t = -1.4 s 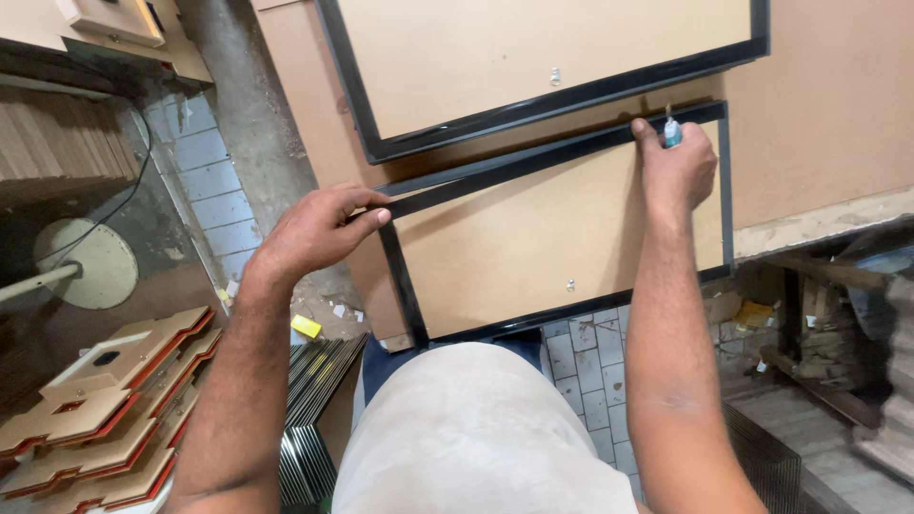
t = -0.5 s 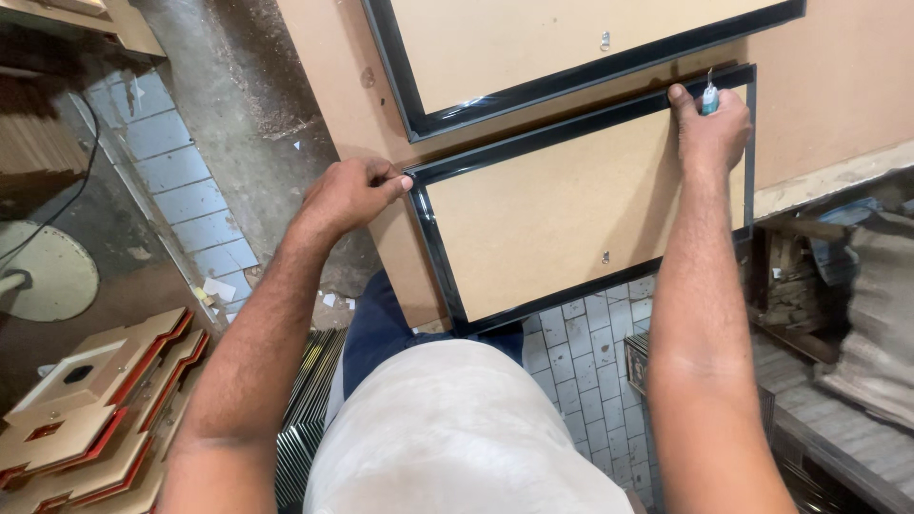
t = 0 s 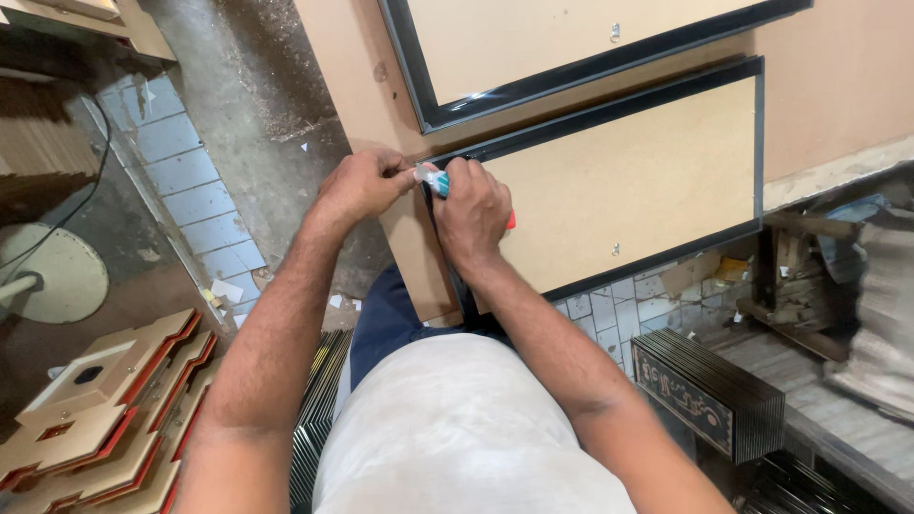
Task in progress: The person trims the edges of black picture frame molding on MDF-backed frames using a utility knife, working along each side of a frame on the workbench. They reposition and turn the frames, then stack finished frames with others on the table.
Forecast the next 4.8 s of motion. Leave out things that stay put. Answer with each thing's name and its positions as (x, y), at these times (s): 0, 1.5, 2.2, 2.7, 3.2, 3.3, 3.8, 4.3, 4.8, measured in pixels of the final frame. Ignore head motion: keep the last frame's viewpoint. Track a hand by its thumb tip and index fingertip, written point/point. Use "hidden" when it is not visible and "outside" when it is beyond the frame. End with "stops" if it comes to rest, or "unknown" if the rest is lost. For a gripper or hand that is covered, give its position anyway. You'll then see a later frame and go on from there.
teal utility knife: (441, 184) (452, 230) (787, 361) outside outside outside outside (803, 30) (787, 31)
black tape roll: (388, 173) (402, 215) (654, 334) (798, 272) outside (913, 235) (908, 243) (759, 244) (759, 246)
left hand: (417, 180)/(407, 176) (422, 209)/(409, 208) (677, 335)/(664, 323) (826, 277)/(818, 262) outside outside outside/(897, 205) (775, 225)/(756, 232) (770, 223)/(756, 227)
right hand: (426, 167)/(452, 182) (444, 242)/(449, 196) (780, 358)/(775, 351) outside outside outside (907, 206)/(907, 199) (781, 54)/(794, 44) (765, 53)/(781, 44)

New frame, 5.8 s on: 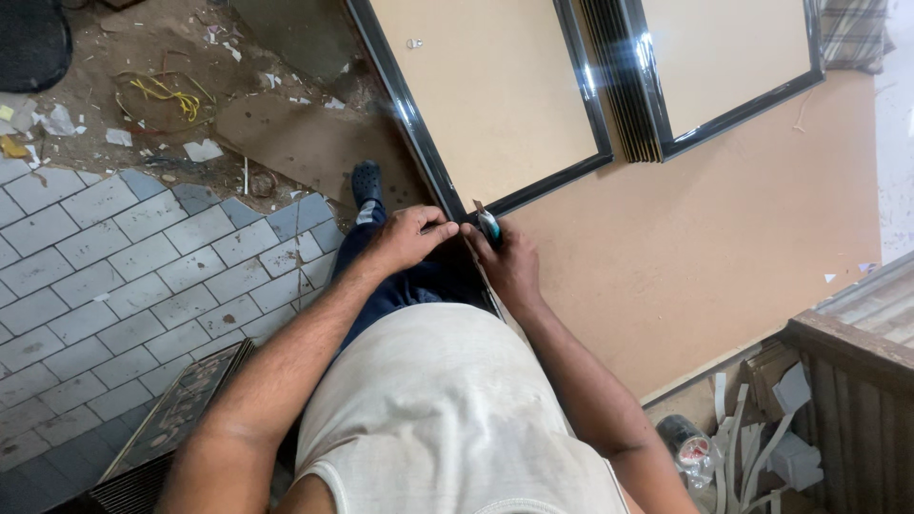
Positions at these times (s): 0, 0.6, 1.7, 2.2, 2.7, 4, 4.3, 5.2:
teal utility knife: (490, 226) (475, 253) (498, 230) (534, 262) (743, 143) (593, 174) (646, 189) (632, 154)
black tape roll: (430, 226) (428, 228) outside outside outside (528, 152) (465, 223) (434, 225)
black picture frame with MDF back: (476, 50) (476, 50) outside outside outside (745, 48) stops
left hand: (458, 228)/(449, 229) (458, 223)/(448, 227) outside outside outside (558, 156)/(558, 153) (495, 225)/(486, 214) (462, 222)/(452, 223)
right hand: (466, 231)/(480, 240) (469, 261)/(483, 262) (484, 212)/(491, 221) (526, 232)/(541, 230) (737, 108)/(745, 113) (558, 159)/(565, 157) (617, 174)/(619, 181) (613, 140)/(621, 150)

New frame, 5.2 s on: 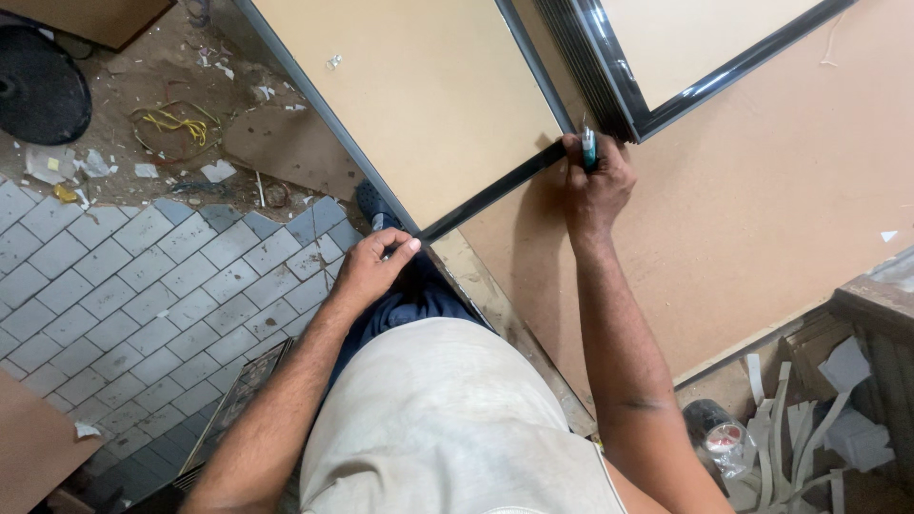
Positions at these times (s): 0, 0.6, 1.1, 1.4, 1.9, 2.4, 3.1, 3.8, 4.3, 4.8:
teal utility knife: (590, 148) (586, 157) (449, 241) (434, 260) (442, 245) (446, 236) (412, 292) (416, 264) (400, 264) (315, 165)
black tape roll: (390, 251) (392, 249) (394, 249) (390, 253) (391, 248) (376, 221) outside outside outside outside
left hand: (416, 245)/(411, 245) (421, 242)/(415, 246) (420, 244)/(413, 245) (416, 243)/(410, 248) (418, 242)/(408, 245) (388, 229)/(388, 220) (197, 26)/(199, 13) (240, 8)/outside (240, 5)/outside outside
right hand: (565, 137)/(578, 144) (560, 138)/(581, 158) (424, 247)/(445, 250) (428, 268)/(445, 269) (420, 253)/(445, 249) (422, 229)/(421, 222) (414, 262)/(413, 270) (417, 238)/(425, 259) (412, 227)/(411, 266) (337, 128)/(329, 154)

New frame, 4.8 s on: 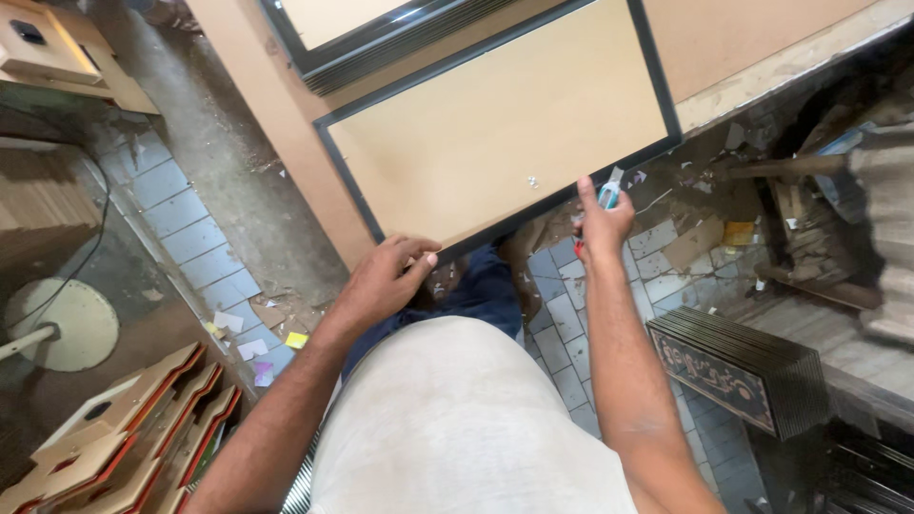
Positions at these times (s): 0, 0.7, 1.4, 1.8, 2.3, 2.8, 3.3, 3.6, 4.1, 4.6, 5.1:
teal utility knife: (608, 197) (600, 200) (429, 283) (422, 289) (413, 296) (424, 254) (496, 221) (576, 143) outside outside (590, 45)
black tape roll: (411, 263) (372, 282) (376, 278) (373, 282) (373, 280) (383, 284) (431, 221) (520, 153) (400, 92) (399, 78) (403, 68)
left hand: (433, 261)/(434, 250) (392, 282)/(386, 281) (396, 278)/(384, 280) (398, 276)/(389, 284) (397, 277)/(389, 286) (397, 280)/(385, 287) (447, 222)/(449, 223) (549, 153)/(540, 153) (429, 79)/(409, 86) (428, 75)/(406, 84) (427, 63)/(413, 69)
right hand: (584, 173)/(597, 188) (573, 173)/(578, 189) (398, 276)/(424, 295) (413, 293)/(429, 293) (413, 306)/(425, 307) (404, 275)/(435, 258) (470, 226)/(467, 218) (552, 138)/(554, 146) outside outside (554, 61)/outside

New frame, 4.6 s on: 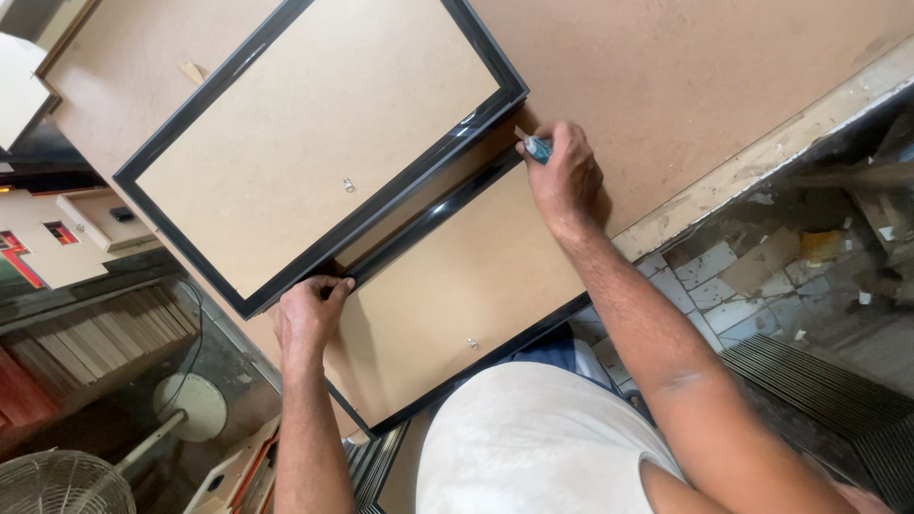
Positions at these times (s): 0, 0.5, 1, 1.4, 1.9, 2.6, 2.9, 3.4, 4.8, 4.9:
teal utility knife: (537, 148) (495, 222) (499, 214) (486, 220) (451, 253) (317, 341) (274, 345) (277, 341) (263, 334) (259, 336)
black tape roll: (327, 291) (323, 292) (269, 349) (264, 338) (263, 338) (268, 331) (268, 333) (274, 330) (391, 440) (388, 439)
left hand: (351, 283)/(338, 287) (340, 287)/(335, 285) (279, 348)/(283, 343) (268, 337)/(276, 330) (279, 333)/(284, 331) (280, 330)/(284, 324) (274, 334)/(280, 325) (275, 330)/(280, 320) (381, 424)/(388, 419) (376, 425)/(383, 420)
right hand: (523, 147)/(546, 138) (463, 244)/(510, 149) (463, 243)/(505, 144) (447, 251)/(490, 149) (407, 264)/(477, 181) (302, 354)/(323, 332) (282, 359)/(277, 331) (270, 357)/(288, 339) (261, 343)/(264, 331) (257, 347)/(259, 335)

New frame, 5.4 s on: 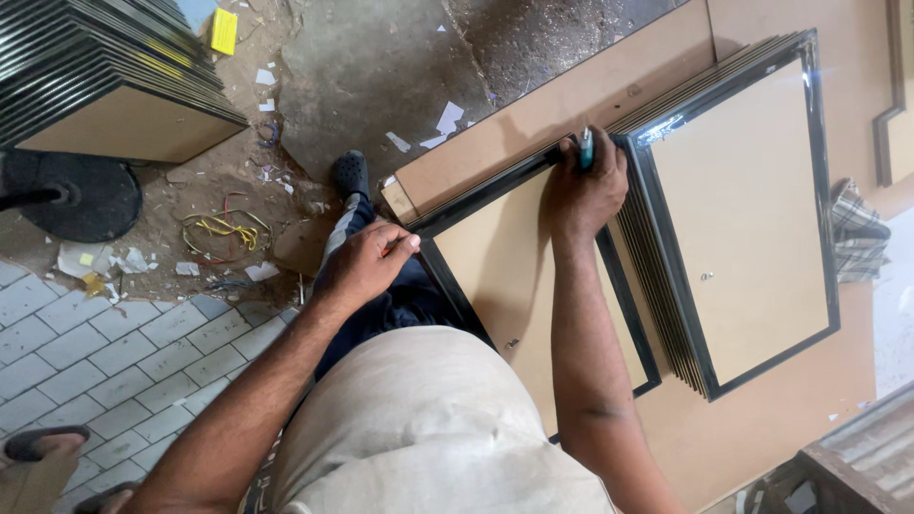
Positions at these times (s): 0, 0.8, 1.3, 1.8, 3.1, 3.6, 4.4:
teal utility knife: (586, 150) (449, 218) (437, 245) (426, 257) (565, 439) (663, 513) (713, 391)
black tape roll: (390, 247) (391, 235) (385, 237) (381, 236) (428, 179) (482, 141) (646, 136)
black picture frame with MDF back: (536, 297) (536, 297) (536, 297) (536, 297) (538, 313) (636, 337) (744, 252)
left hand: (417, 240)/(408, 242) (419, 229)/(410, 228) (412, 229)/(407, 224) (410, 230)/(407, 229) (448, 211)/(440, 168) (490, 176)/(492, 125) (625, 161)/(672, 122)
right hand: (568, 141)/(585, 141) (434, 217)/(464, 204) (431, 260)/(446, 240) (426, 277)/(434, 251) (558, 434)/(557, 434) (649, 504)/(645, 487) (693, 386)/(704, 402)

